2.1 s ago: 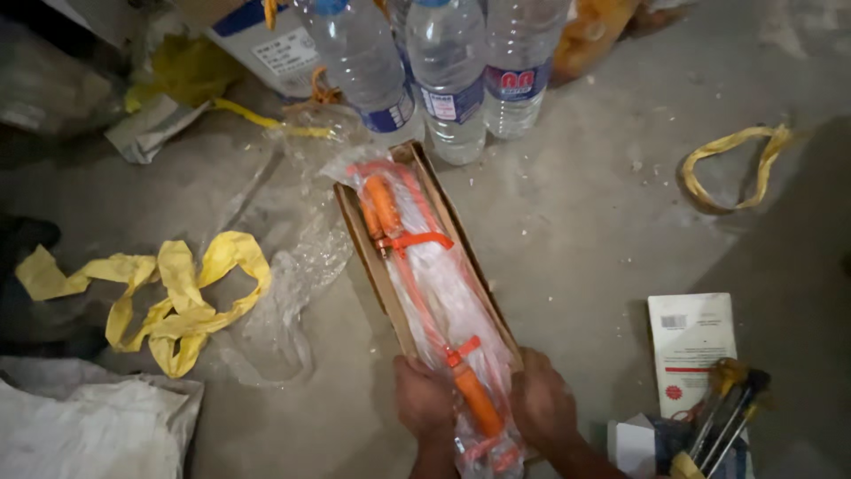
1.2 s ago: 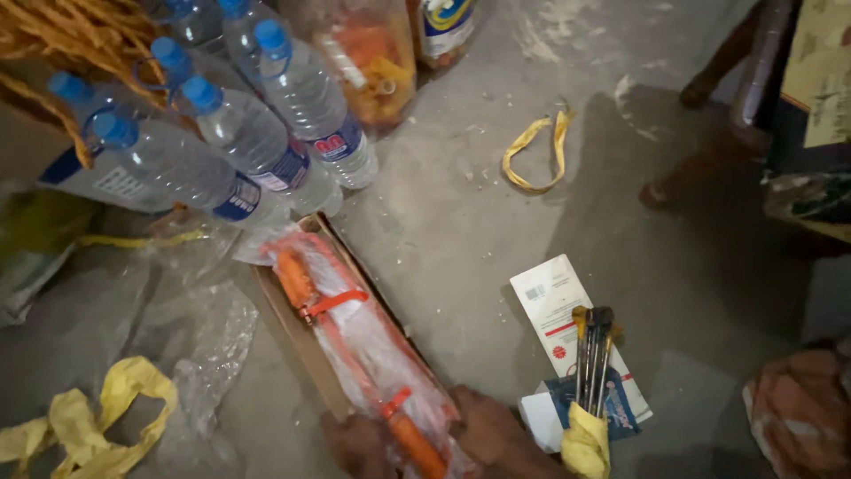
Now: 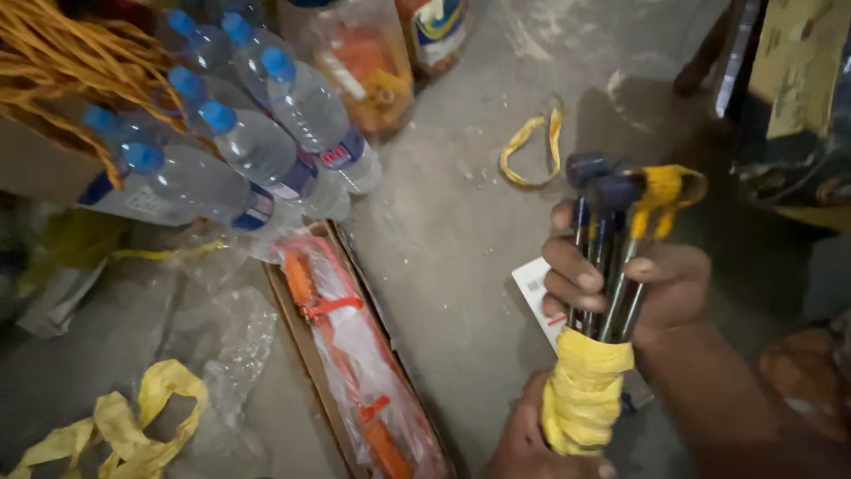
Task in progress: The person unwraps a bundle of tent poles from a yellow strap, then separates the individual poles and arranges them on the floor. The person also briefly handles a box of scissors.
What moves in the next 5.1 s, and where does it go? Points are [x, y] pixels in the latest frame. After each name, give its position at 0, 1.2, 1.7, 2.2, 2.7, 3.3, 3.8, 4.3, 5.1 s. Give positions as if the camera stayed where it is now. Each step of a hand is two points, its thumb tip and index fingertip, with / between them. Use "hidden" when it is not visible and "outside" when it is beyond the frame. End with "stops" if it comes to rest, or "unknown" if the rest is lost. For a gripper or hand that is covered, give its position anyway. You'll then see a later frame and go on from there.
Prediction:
bundle of metal poles with colored ends: [585, 399] [524, 262] [518, 265] [520, 257] [523, 246] [517, 255] [525, 299] [537, 302] [482, 263]
long yellow wrapping strap: [585, 397] [530, 266] [526, 271] [529, 262] [536, 250] [527, 254] [544, 308] [559, 313] [494, 273]
left hand: [597, 445]/[587, 381] [491, 244]/[489, 220] [486, 240]/[482, 226] [496, 238]/[483, 227] [508, 242]/[503, 232] [467, 220]/[457, 230] [488, 258]/[496, 264] [496, 262]/[493, 274] [458, 231]/[460, 215]
right hand: [637, 271]/[556, 230] [517, 310]/[518, 276] [514, 319]/[517, 275] [517, 313]/[523, 265] [531, 309]/[534, 267] [542, 204]/[516, 218] [504, 266]/[494, 259] [516, 263]/[511, 267] [499, 239]/[494, 226]

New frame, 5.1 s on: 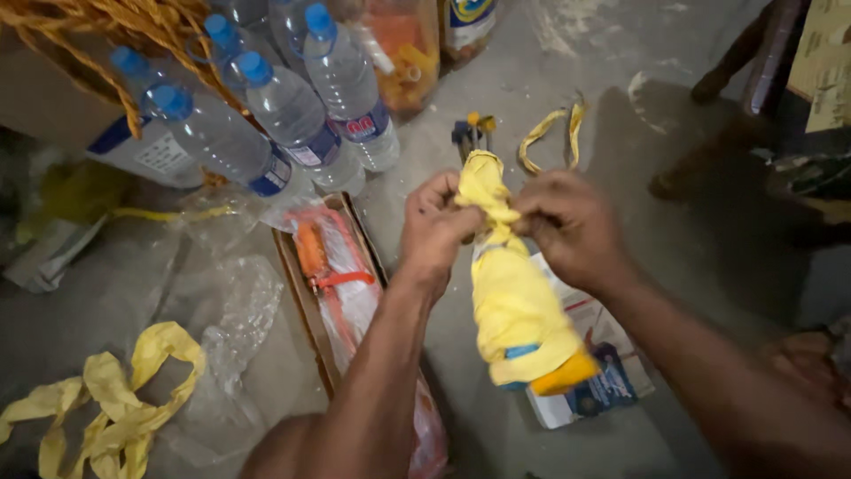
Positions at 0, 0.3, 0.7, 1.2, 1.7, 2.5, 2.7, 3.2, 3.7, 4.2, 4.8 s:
bundle of metal poles with colored ends: [501, 253] [477, 295] [480, 290] [479, 288] [471, 289] [469, 286] [468, 281] [477, 291] [473, 297] [475, 291] [478, 282]
long yellow wrapping strap: [505, 266] [477, 307] [480, 308] [478, 307] [472, 306] [470, 302] [468, 300] [478, 310] [474, 313] [476, 306] [483, 297]
left hand: [479, 216]/[483, 199] [447, 278]/[460, 289] [430, 256]/[425, 248] [494, 301]/[474, 281] [479, 305]/[461, 289] [458, 286]/[453, 269] [461, 280]/[452, 277] [465, 283]/[464, 291] [453, 285]/[454, 286] [407, 242]/[427, 263] [497, 316]/[453, 262]
right hand: [523, 228]/[519, 214] [491, 312]/[494, 301] [506, 263]/[507, 274] [496, 254]/[492, 260] [492, 295]/[485, 276] [480, 283]/[481, 272] [489, 284]/[485, 279] [488, 293]/[486, 282] [493, 311]/[492, 299] [506, 314]/[515, 312] [488, 240]/[500, 266]

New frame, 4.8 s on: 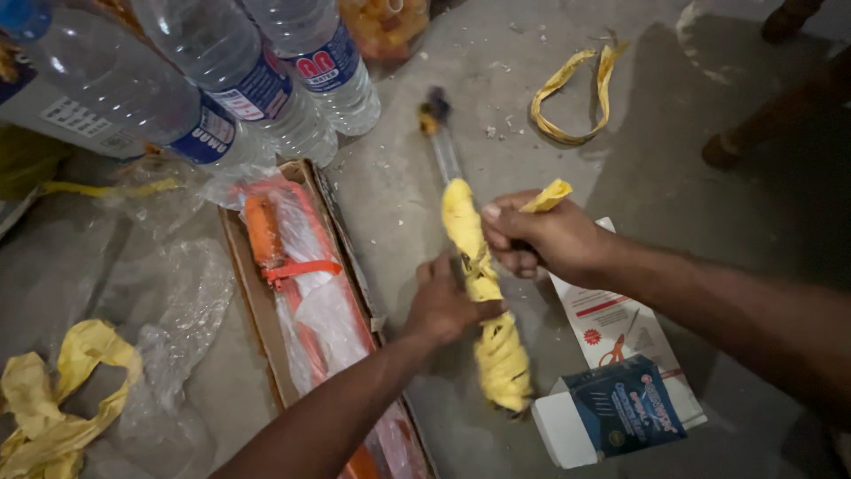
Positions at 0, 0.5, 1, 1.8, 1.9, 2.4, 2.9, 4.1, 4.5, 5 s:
bundle of metal poles with colored ends: [477, 266] [483, 259] [504, 253] [488, 263] [483, 263] [481, 263] stops
long yellow wrapping strap: [484, 286] [493, 273] [514, 268] [497, 282] [495, 283] [491, 283] [489, 285] stops
left hand: [501, 309]/[449, 242] [476, 272]/[468, 262] [506, 255]/[494, 233] [493, 268]/[495, 268] [498, 270]/[492, 270] [470, 281]/[476, 259] [464, 250]/[470, 240] [475, 289]/[462, 251] [413, 330]/[429, 319] [398, 232]/[402, 190]
right hand: [490, 210]/[505, 246] [495, 231]/[473, 197] [541, 259]/[532, 253] [502, 268]/[511, 259] [500, 266]/[490, 245] [496, 266]/[494, 250] [499, 270]/[494, 258] [483, 259]/[463, 243] [545, 240]/[545, 237] [510, 270]/[520, 284]

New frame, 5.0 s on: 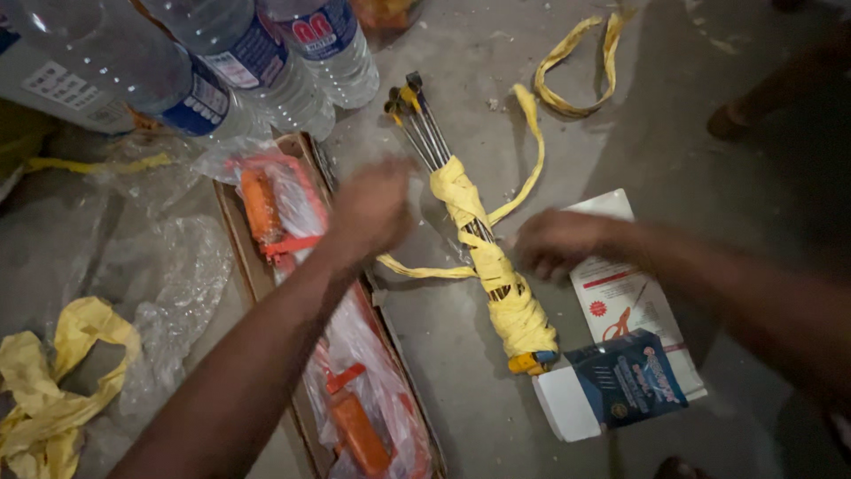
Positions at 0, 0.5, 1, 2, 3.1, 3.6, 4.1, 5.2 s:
bundle of metal poles with colored ends: [479, 239] [474, 250] [471, 262] [491, 199] [467, 244] [447, 199] [484, 175] [498, 133]
long yellow wrapping strap: [487, 257] [483, 266] [473, 275] [504, 213] [477, 260] [460, 214] [513, 196] [525, 148]
left hand: [402, 207]/[406, 163] [494, 219]/[467, 216] [474, 233]/[489, 228] [463, 143]/[490, 176] [438, 197]/[482, 213] [431, 144]/[463, 165] [468, 140]/[498, 150] [483, 82]/[513, 84]
right hand: [514, 246]/[523, 261] [493, 321]/[492, 266] [486, 209]/[493, 218] [505, 117]/[491, 134] [506, 280]/[525, 266] [579, 324]/[574, 315] outside/[606, 475] [556, 154]/[540, 174]

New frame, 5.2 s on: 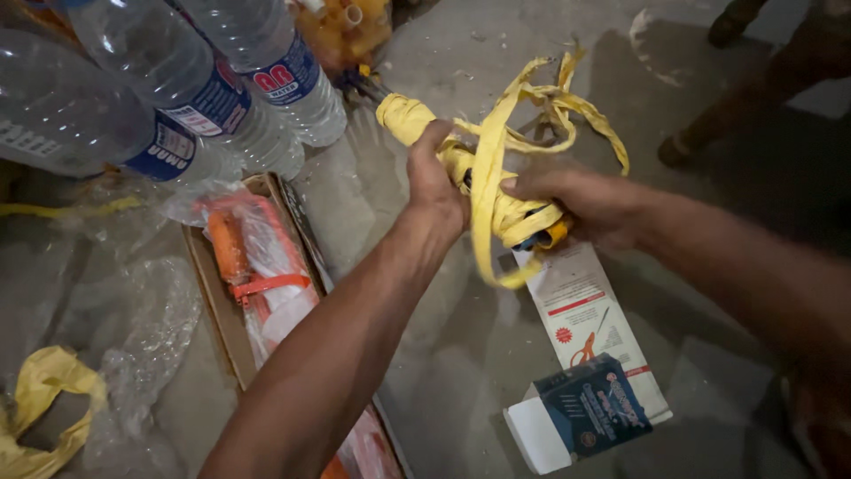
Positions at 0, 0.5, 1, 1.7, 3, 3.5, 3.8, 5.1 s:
bundle of metal poles with colored ends: [463, 166] [462, 170] [452, 194] [460, 185] [448, 160] [459, 135] [460, 173] [420, 170]
long yellow wrapping strap: [489, 180] [471, 191] [479, 228] [505, 223] [498, 182] [495, 164] [506, 197] [445, 196]
left hand: [445, 120]/[475, 120] [448, 262]/[428, 228] [511, 359]/[467, 383] [495, 192]/[493, 190] [475, 155]/[486, 159] [480, 125]/[501, 133] [488, 168]/[492, 173] [465, 198]/[476, 184]
right hand: [517, 186]/[505, 204] [503, 198]/[499, 215] [503, 259]/[490, 231] [551, 197]/[568, 205] [622, 174]/[624, 167] [501, 250]/[479, 230] [593, 107]/[582, 120] [488, 170]/[448, 179]

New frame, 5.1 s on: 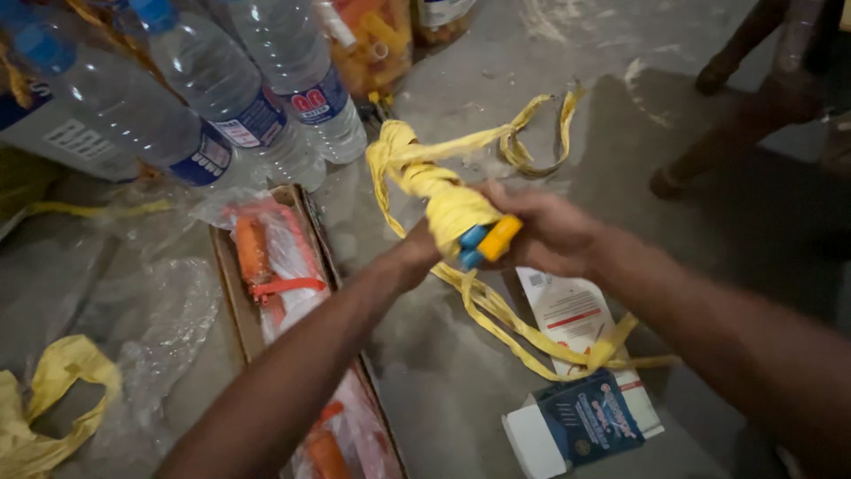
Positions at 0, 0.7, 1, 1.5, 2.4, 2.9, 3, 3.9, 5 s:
bundle of metal poles with colored ends: [432, 189] [425, 217] [430, 213] [446, 219] [440, 189] [416, 233] [432, 244] [514, 241] [499, 257]
long yellow wrapping strap: [455, 213] [439, 249] [428, 232] [468, 256] [474, 228] [434, 243] [438, 245] [547, 227] [510, 253]
left hand: [472, 216]/[483, 205] [432, 234]/[453, 231] [430, 238]/[460, 236] [455, 188]/[457, 197] [443, 156]/[449, 169] [428, 226]/[435, 234] [447, 238]/[445, 229] [518, 173]/[526, 155] [404, 187]/[408, 153]
right hand: [495, 190]/[459, 198] [451, 207]/[445, 212] [432, 269]/[437, 254] [471, 349]/[462, 329] [558, 375]/[563, 368] [597, 36]/[584, 34] [569, 16]/[554, 32] [588, 43]/[582, 62] [452, 119]/[452, 141]

